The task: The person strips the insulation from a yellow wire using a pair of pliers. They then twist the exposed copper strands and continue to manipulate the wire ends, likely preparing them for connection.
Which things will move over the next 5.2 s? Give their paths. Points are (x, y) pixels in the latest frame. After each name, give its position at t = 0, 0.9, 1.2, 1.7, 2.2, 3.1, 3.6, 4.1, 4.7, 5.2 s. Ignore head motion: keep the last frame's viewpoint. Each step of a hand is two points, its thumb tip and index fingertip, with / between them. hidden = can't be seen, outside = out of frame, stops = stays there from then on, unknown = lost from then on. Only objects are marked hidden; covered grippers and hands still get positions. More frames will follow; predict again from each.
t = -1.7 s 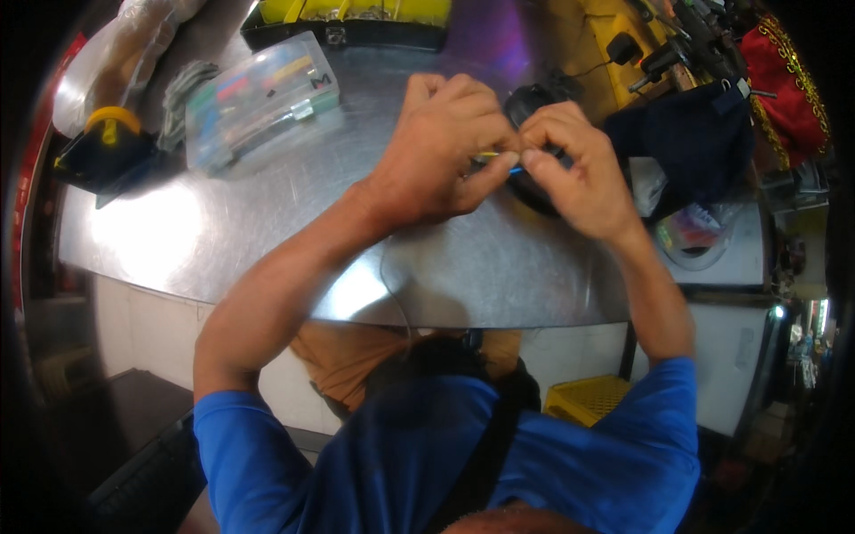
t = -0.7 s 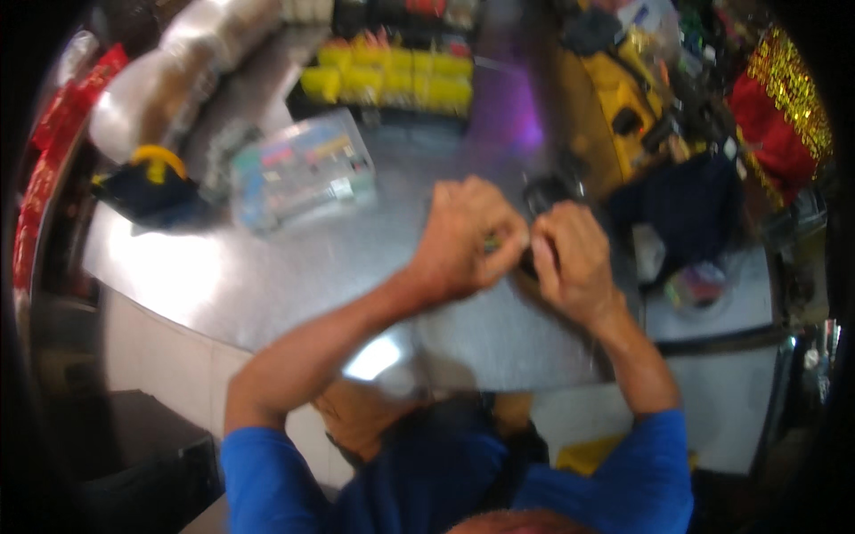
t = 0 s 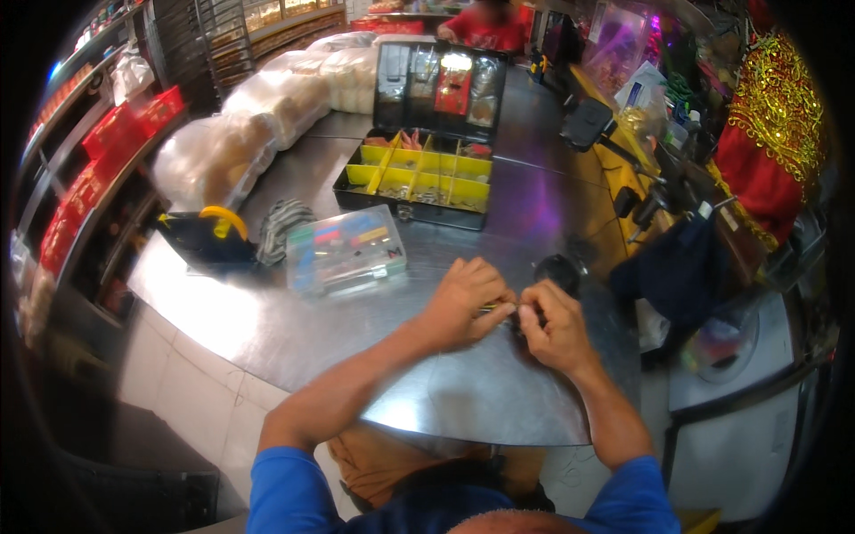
left hand: (505, 310)/(506, 302) (504, 303)/(507, 296) (506, 304)/(503, 297) (508, 309)/(504, 304) (503, 322)/(496, 323) (500, 313)/(495, 306) (503, 312)/(501, 315) (502, 315)/(502, 318) (508, 315)/(506, 312) (500, 314)/(501, 306)

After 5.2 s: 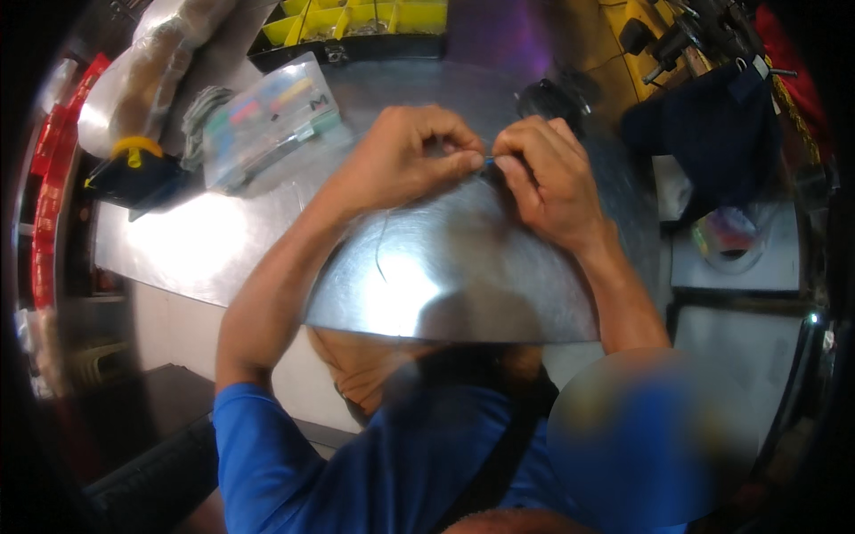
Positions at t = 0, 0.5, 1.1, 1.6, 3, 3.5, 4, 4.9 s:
thin wire with yellow sleeve: (454, 151) (469, 166) (453, 171) (466, 165) (449, 164) (469, 168) (471, 155) (456, 154)
left hand: (476, 165)/(476, 154) (482, 173)/(479, 182) (467, 169)/(467, 165) (468, 162)/(471, 153) (475, 161)/(477, 153) stops

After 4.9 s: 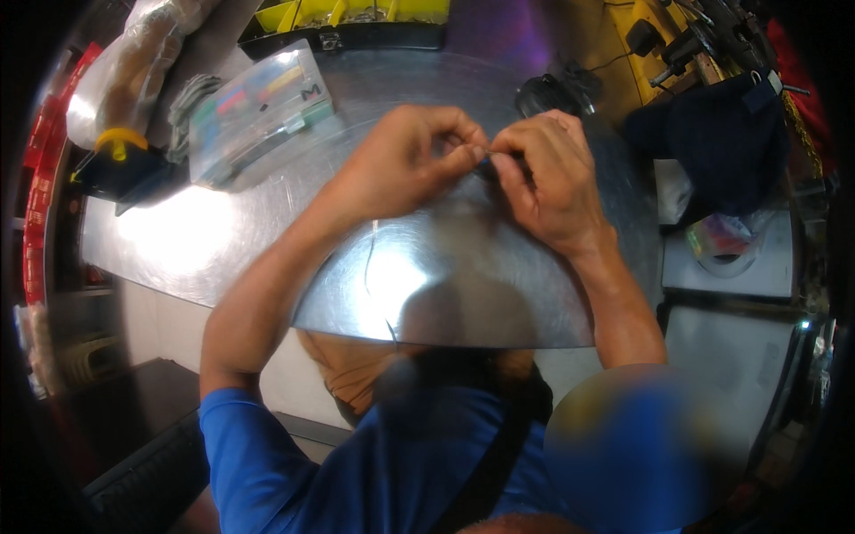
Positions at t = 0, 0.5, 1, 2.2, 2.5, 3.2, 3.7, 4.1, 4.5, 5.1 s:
thin wire with yellow sleeve: (454, 150) (453, 146) (457, 144) (460, 140) (451, 155) (447, 153) (451, 158) (461, 169) (462, 152) (460, 158)
black cable with blue and red leads: (485, 164) (488, 160) (494, 154) (495, 160) (499, 158) (496, 161) (495, 168) (501, 172) (495, 166) (494, 173)
left hand: (484, 152)/(478, 154) (485, 149)/(481, 129) (487, 148)/(482, 128) (495, 143)/(489, 146) (492, 152)/(489, 138) (479, 151)/(485, 137) (482, 156)/(485, 147) (480, 151)/(490, 151) (491, 164)/(483, 156) (483, 170)/(481, 163)
right hand: (492, 155)/(499, 148) (499, 155)/(500, 142) (503, 150)/(504, 141) (510, 141)/(514, 135) (508, 147)/(512, 139) (503, 149)/(508, 148) (503, 153)/(509, 156) (510, 155)/(507, 155) (504, 156)/(505, 154) (504, 159)/(504, 157)

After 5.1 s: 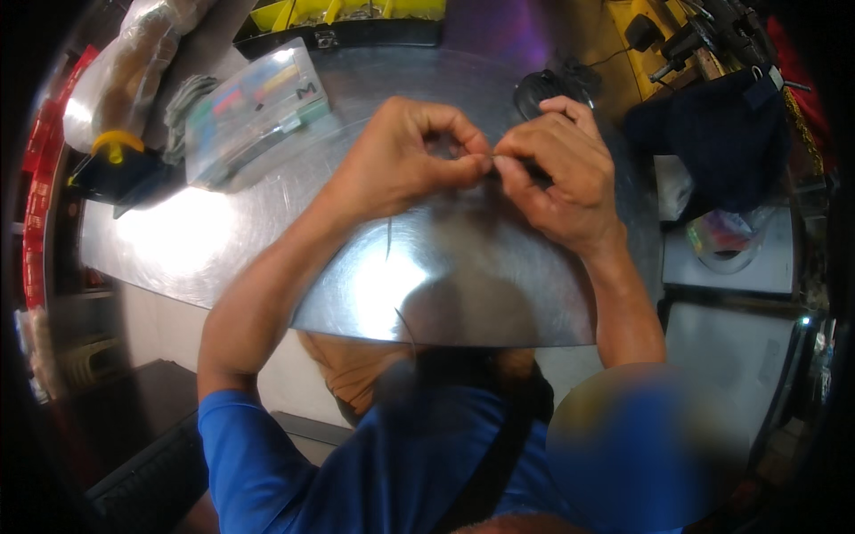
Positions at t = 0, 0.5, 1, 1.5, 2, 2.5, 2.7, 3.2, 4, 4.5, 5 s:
thin wire with yellow sleeve: (457, 155) (446, 162) (452, 161) (445, 159) (446, 160) (447, 163) (449, 163) (451, 153) (448, 148) (464, 132) (461, 137)
black cable with blue and red leads: (492, 170) (497, 168) (496, 167) (497, 163) (496, 164) (497, 165) (499, 165) (502, 159) (498, 154) stops
left hand: (481, 167)/(478, 160) (476, 156)/(482, 149) (475, 158)/(483, 151) (477, 152)/(484, 144) (474, 154)/(485, 146) (477, 157)/(481, 150) (483, 157)/(483, 151) (480, 140)/(482, 136) (483, 146)/(482, 128) (475, 143)/(469, 131) (475, 139)/(483, 121)
right hand: (502, 156)/(502, 153) (505, 151)/(507, 154) (505, 151)/(506, 157) (506, 149)/(510, 154) (502, 151)/(508, 156) (504, 152)/(510, 155) (506, 151)/(512, 158) (510, 140)/(513, 144) (511, 134)/(508, 131) (517, 130)/(516, 127) (514, 137)/(514, 139)

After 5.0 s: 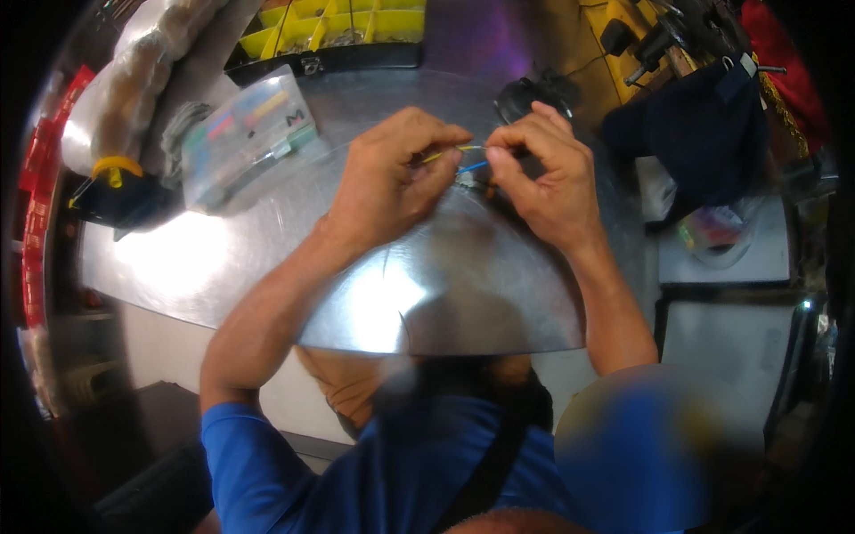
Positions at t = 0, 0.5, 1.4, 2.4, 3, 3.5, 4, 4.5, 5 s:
thin wire with yellow sleeve: (441, 155) (451, 156) (448, 155) (460, 145) (450, 162) (454, 154) (451, 168) (453, 169) (462, 163)
black cable with blue and red leads: (480, 164) (476, 170) (471, 170) (495, 150) (503, 160) stops
pliers with black and yellow handles: (488, 190) (488, 190) (488, 190) (488, 190) (526, 201) (595, 212) (563, 178) stops
left hand: (455, 156)/(461, 138) (459, 161)/(463, 147) (459, 158)/(456, 149) (460, 154)/(466, 151) (482, 161)/(487, 155) (483, 156)/(493, 153) (493, 170)/(498, 164) (495, 172)/(499, 165) (489, 169)/(492, 164)
right hand: (491, 152)/(492, 153) (488, 157)/(491, 156) (486, 157)/(490, 157) (506, 177)/(525, 158) (535, 221)/(546, 205) (579, 237)/(606, 231) (576, 213)/(599, 200) (577, 212)/(600, 201) (570, 215)/(595, 206)

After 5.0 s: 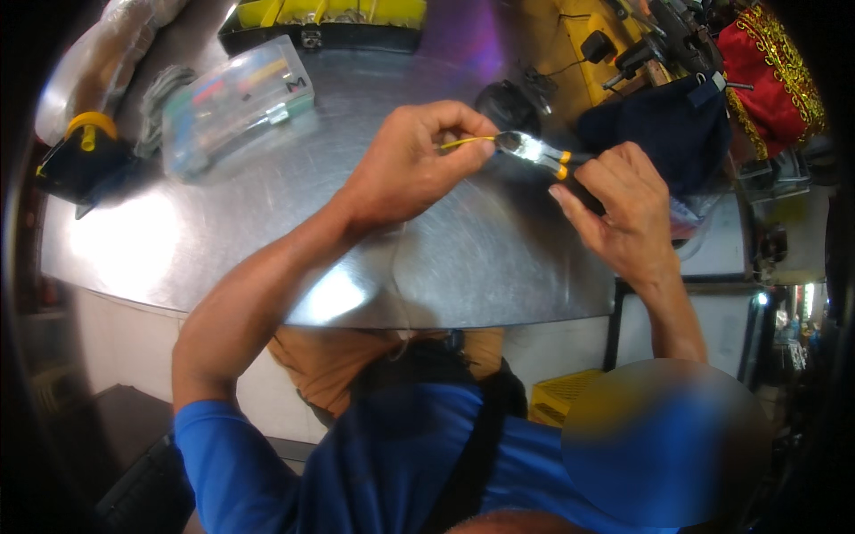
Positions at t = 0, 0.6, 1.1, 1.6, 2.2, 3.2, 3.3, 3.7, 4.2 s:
black cable with blue and red leads: (501, 139) (497, 158) (498, 164) (499, 156) (490, 155) stops
pliers with black and yellow handles: (560, 163) (559, 163) (553, 173) (509, 209) (502, 201) stops
left hand: (489, 148)/(489, 145) (491, 152)/(488, 153) (489, 158)/(480, 155) (479, 149)/(472, 144) (474, 159)/(471, 150) (457, 158)/(466, 145) (457, 158)/(467, 144) (461, 156)/(473, 141) (473, 152)/(468, 144)
right hand: (557, 195)/(581, 186) (556, 180)/(574, 159) (545, 189)/(555, 166) (510, 220)/(524, 184) (487, 159)/(491, 152) (489, 154)/(494, 151) (491, 154)/(495, 151) stops

